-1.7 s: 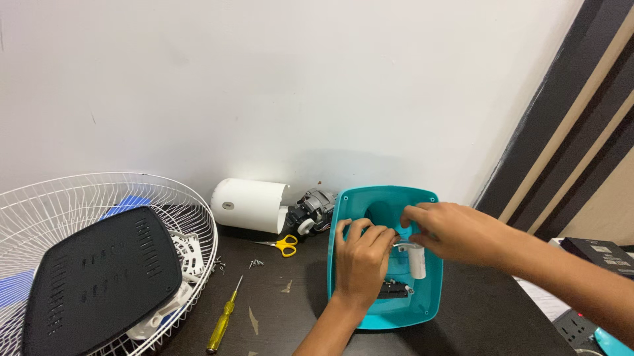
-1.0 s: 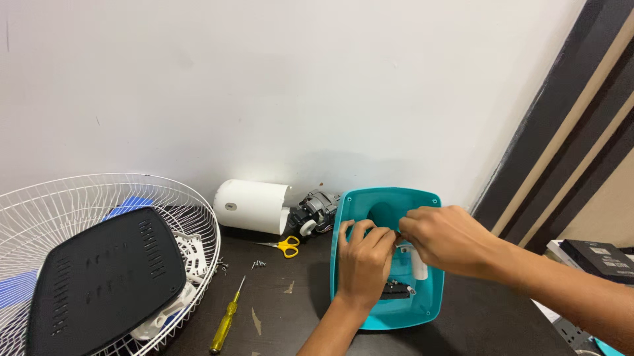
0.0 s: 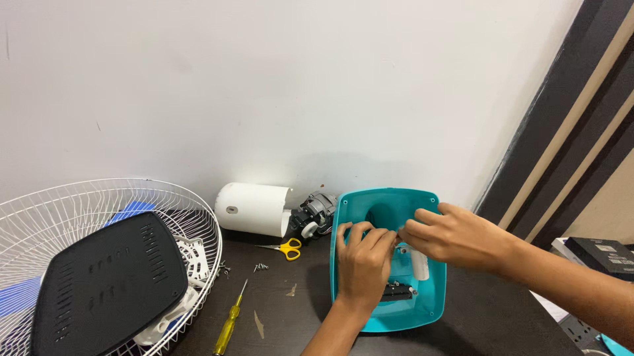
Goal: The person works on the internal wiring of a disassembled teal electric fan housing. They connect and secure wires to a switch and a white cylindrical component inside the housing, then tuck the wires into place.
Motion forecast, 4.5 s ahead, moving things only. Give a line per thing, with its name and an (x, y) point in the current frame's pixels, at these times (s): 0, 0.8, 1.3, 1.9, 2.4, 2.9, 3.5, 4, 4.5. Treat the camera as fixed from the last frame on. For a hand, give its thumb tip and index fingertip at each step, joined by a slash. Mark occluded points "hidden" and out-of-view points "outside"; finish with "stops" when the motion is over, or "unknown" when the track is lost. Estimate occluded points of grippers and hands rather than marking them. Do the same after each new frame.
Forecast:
left hand: (395, 243)/(394, 237) (399, 244)/(397, 240) (397, 245)/(396, 240) (401, 246)/(400, 241) (399, 244)/(396, 240) (397, 244)/(397, 235) (376, 257)/(391, 233) (355, 223)/(357, 211) (355, 241)/(331, 216)
right hand: (426, 244)/(402, 231) (427, 236)/(431, 241) (426, 246)/(404, 234) (417, 234)/(414, 236) (429, 247)/(403, 229) (431, 232)/(411, 211) (481, 221)/(499, 211) (473, 234)/(493, 215) (402, 260)/(401, 251)

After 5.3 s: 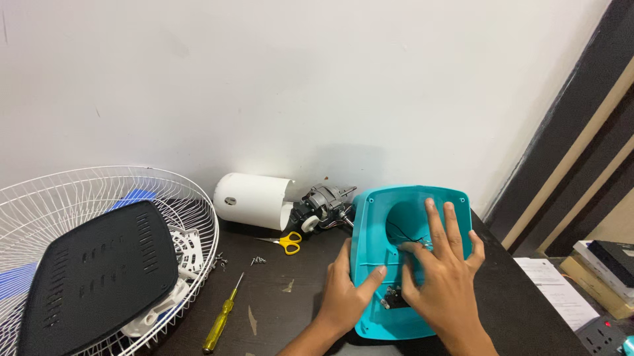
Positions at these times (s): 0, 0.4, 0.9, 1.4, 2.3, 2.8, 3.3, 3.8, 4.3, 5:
bunch of thin electrical wires: (405, 241) (406, 237) (410, 234) (411, 237) (410, 239) (412, 242) (412, 246) (408, 244) (409, 247) (420, 247)
left hand: (381, 266)/(374, 250) (365, 258)/(366, 248) (365, 262)/(365, 253) (365, 259)/(367, 252) (378, 258)/(361, 231) (393, 268)/(372, 226) (400, 271)/(405, 253) (396, 266)/(403, 249) (405, 262)/(406, 245) (409, 256)/(412, 248)
right hand: (405, 266)/(403, 255) (410, 251)/(407, 247) (419, 254)/(418, 249) (421, 251)/(420, 246) (407, 260)/(408, 247) (412, 261)/(413, 253) (403, 267)/(412, 265) (417, 251)/(422, 239) (415, 256)/(421, 250) (420, 253)/(425, 248)

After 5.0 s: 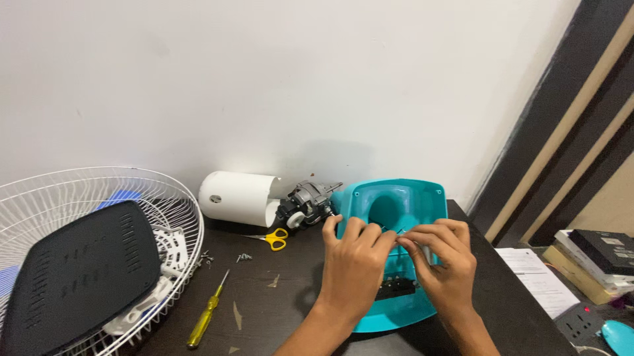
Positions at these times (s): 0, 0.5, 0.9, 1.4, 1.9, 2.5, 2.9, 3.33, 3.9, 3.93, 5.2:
bunch of thin electrical wires: (398, 234) (395, 235) (395, 235) (396, 235) (392, 233) (396, 234) (394, 232) (392, 234) (398, 232) (399, 233) (413, 232)
left hand: (389, 244)/(391, 236) (391, 245)/(389, 239) (391, 246)/(389, 238) (389, 247)/(389, 240) (374, 251)/(383, 235) (387, 248)/(387, 242) (388, 246)/(386, 241) (387, 248)/(389, 241) (388, 247)/(388, 240) (388, 248)/(389, 239) (405, 220)/(410, 193)
right hand: (400, 241)/(404, 236) (401, 240)/(409, 236) (400, 243)/(406, 238) (399, 243)/(405, 237) (392, 249)/(405, 235) (403, 241)/(407, 230) (415, 239)/(418, 235) (396, 251)/(405, 233) (416, 241)/(425, 238) (414, 242)/(422, 236) (421, 234)/(426, 229)

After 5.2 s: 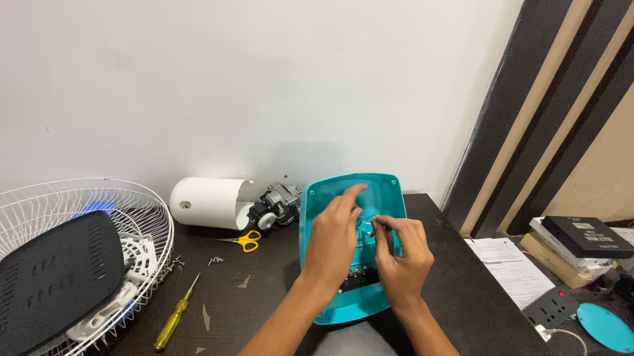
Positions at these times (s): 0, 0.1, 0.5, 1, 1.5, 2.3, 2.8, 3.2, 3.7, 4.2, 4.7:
bunch of thin electrical wires: (367, 222) (365, 223) (363, 222) (362, 222) (364, 222) (363, 224) (363, 225) (360, 224) (358, 224) stops
left hand: (358, 211)/(361, 185) (354, 214)/(358, 192) (353, 221)/(352, 194) (356, 222)/(351, 194) (357, 223)/(350, 194) (361, 223)/(344, 192) (361, 225)/(334, 189) (359, 226)/(331, 190) (356, 223)/(330, 189) (357, 226)/(329, 188) (360, 229)/(330, 191)
right hand: (375, 223)/(378, 218) (375, 224)/(378, 219) (373, 224)/(376, 219) (369, 225)/(374, 221) (369, 226)/(372, 220) (368, 230)/(370, 221) (372, 222)/(371, 209) (361, 226)/(362, 217) (370, 218)/(364, 206) (378, 228)/(354, 227) (369, 226)/(368, 224)

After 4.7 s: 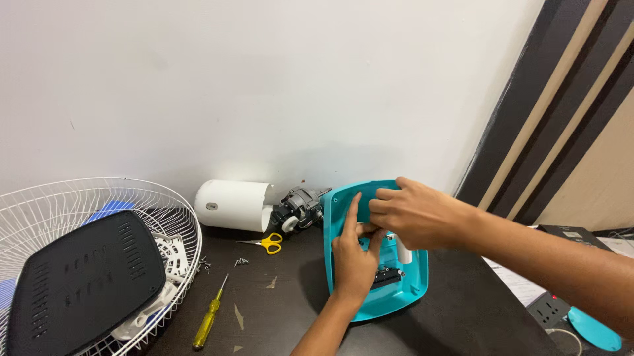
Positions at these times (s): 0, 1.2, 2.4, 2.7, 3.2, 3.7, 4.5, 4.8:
left hand: (388, 232)/(359, 194) (381, 234)/(356, 198) (385, 230)/(360, 195) (386, 231)/(359, 195) (388, 232)/(366, 195) (385, 229)/(363, 194) (386, 231)/(370, 199) (383, 229)/(376, 204)
right hand: (396, 229)/(394, 227) (404, 231)/(376, 222) (402, 230)/(382, 218) (410, 232)/(395, 223) (379, 219)/(397, 234) (407, 227)/(388, 218) (378, 221)/(401, 237) (403, 201)/(421, 219)

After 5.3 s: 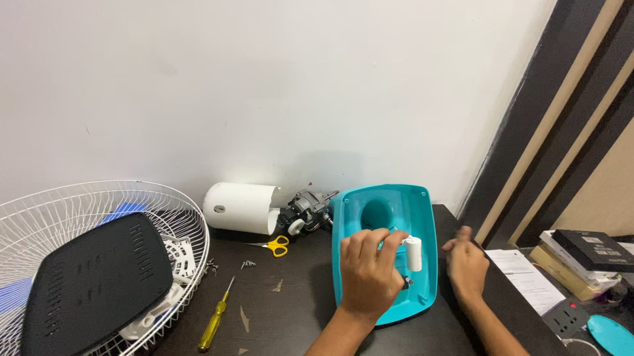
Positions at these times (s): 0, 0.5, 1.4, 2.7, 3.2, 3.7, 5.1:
teal fan housing: (385, 253) (385, 253) (381, 255) (395, 270) (401, 279) (408, 284) (417, 287)
bunch of thin electrical wires: (401, 235) (389, 236) (389, 236) (393, 243) (395, 251) (393, 263) (410, 276)
left hand: (383, 253)/(402, 233) (341, 221)/(343, 210) (345, 252)/(350, 232) (358, 272)/(364, 249) (360, 284)/(364, 250) (366, 289)/(365, 254) (332, 234)/(304, 226)
right hand: (468, 228)/(449, 251) (465, 234)/(442, 259) (449, 256)/(427, 240) (376, 281)/(375, 244) (379, 285)/(377, 254) (391, 285)/(384, 250) (425, 313)/(424, 298)

